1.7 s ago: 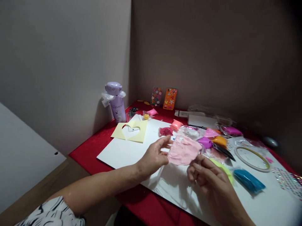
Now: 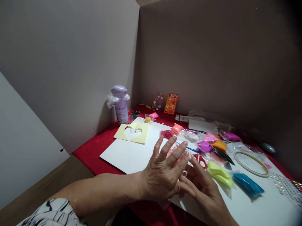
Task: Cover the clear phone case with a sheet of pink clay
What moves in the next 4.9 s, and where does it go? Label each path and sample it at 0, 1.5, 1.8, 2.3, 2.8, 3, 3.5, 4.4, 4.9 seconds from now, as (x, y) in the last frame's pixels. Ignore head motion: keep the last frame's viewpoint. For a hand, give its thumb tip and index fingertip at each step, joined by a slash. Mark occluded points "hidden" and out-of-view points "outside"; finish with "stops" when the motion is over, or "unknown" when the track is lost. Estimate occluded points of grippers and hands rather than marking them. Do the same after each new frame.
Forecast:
clear phone case with pink clay: (177, 162) (179, 166) (177, 177) (178, 179) (180, 180) (182, 178) (181, 173) (174, 167) (174, 168)
left hand: (197, 203)/(189, 155) (190, 184)/(191, 158) (182, 167)/(187, 152) (184, 153)/(179, 156) (187, 152)/(178, 156) (186, 150)/(179, 156) (182, 146)/(182, 151) (171, 138)/(179, 149) (172, 139)/(185, 150)
right hand: (185, 176)/(184, 154) (187, 179)/(182, 162) (189, 173)/(185, 157) (190, 166)/(187, 158) (192, 164)/(187, 157) (193, 162)/(188, 157) (194, 161)/(190, 154) (176, 165)/(174, 148) (171, 173)/(177, 150)

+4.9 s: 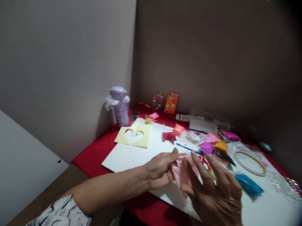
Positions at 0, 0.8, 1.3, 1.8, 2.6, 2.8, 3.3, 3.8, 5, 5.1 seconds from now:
clear phone case with pink clay: (184, 178) (187, 179) (187, 180) (188, 181) (186, 182) (188, 182) (189, 183) (190, 184) (190, 197) (190, 197)
left hand: (179, 147)/(194, 159) (179, 148)/(193, 157) (180, 150)/(194, 161) (179, 151)/(197, 160) (183, 149)/(196, 164) (191, 163)/(200, 164) (191, 164)/(198, 166) (194, 167)/(200, 165) (204, 187)/(197, 179) (204, 188)/(188, 178)
right hand: (181, 183)/(187, 160) (194, 184)/(194, 161) (194, 181)/(192, 159) (199, 180)/(196, 159) (186, 183)/(185, 163) (191, 183)/(190, 163) (193, 185)/(191, 165) (198, 182)/(196, 163) (198, 187)/(193, 168) (200, 185)/(192, 166)

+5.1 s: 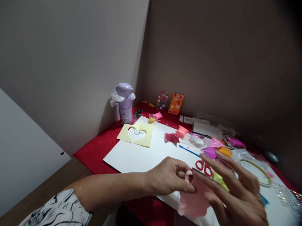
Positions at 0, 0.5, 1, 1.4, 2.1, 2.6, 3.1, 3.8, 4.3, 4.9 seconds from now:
clear phone case with pink clay: (194, 203) (199, 210) (201, 215) (200, 219) (198, 223) (198, 221) (196, 220) (203, 214) (217, 213) (213, 200)
left hand: (211, 196)/(192, 183) (211, 204)/(196, 188) (212, 215)/(200, 195) (211, 221)/(197, 197) (212, 224)/(195, 201) (209, 219)/(197, 197) (209, 220)/(197, 198) (217, 204)/(203, 190) (231, 201)/(211, 185) (222, 188)/(210, 178)
right hand: (206, 192)/(198, 171) (213, 194)/(201, 178) (231, 200)/(207, 177) (222, 223)/(199, 186) (217, 225)/(195, 187) outside/(199, 190) (224, 225)/(198, 186) (241, 208)/(213, 180) (251, 203)/(223, 185) (227, 181)/(215, 170)

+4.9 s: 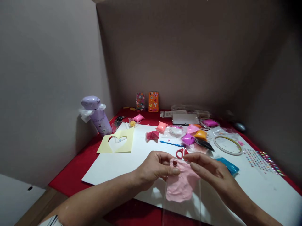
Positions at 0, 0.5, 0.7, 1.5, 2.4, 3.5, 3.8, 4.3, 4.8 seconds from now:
clear phone case with pink clay: (182, 188) (182, 192) (180, 193) (177, 193) (177, 189) (175, 184) stops
left hand: (184, 173)/(179, 166) (189, 176)/(182, 171) (189, 176)/(182, 172) (186, 175)/(181, 173) (180, 169)/(187, 162) (175, 164)/(183, 158) (177, 168)/(183, 161) stops
right hand: (191, 165)/(185, 157) (190, 172)/(186, 158) (195, 176)/(185, 166) (194, 179)/(184, 169) (197, 180)/(188, 166) (206, 182)/(192, 165) (204, 182)/(191, 165) (210, 181)/(193, 165) (209, 180)/(193, 166)

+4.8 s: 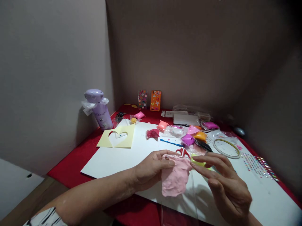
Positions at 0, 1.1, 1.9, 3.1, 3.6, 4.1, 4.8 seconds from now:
clear phone case with pink clay: (176, 182) (172, 182) (170, 184) (172, 186) (172, 185) (173, 185) (171, 189)
right hand: (209, 178)/(194, 164) (203, 198)/(185, 175) (203, 196)/(185, 172) (215, 189)/(196, 171) (210, 187)/(193, 171) (203, 181)/(192, 166) (198, 198)/(182, 175)

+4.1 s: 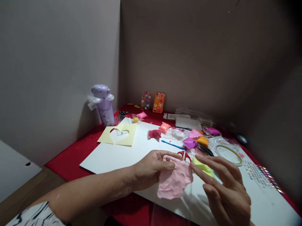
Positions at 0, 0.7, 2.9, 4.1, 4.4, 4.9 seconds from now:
clear phone case with pink clay: (174, 184) (173, 188) (175, 191) (173, 195) (173, 195) (171, 189)
left hand: (181, 167)/(185, 159) (180, 166)/(185, 162) (183, 169)/(187, 165) (182, 169)/(187, 168) (181, 168)/(186, 169) (179, 163)/(183, 161)
right hand: (206, 183)/(195, 166) (200, 199)/(185, 174) (204, 187)/(188, 171) (194, 202)/(180, 178) (197, 214)/(178, 183) (202, 210)/(182, 181)

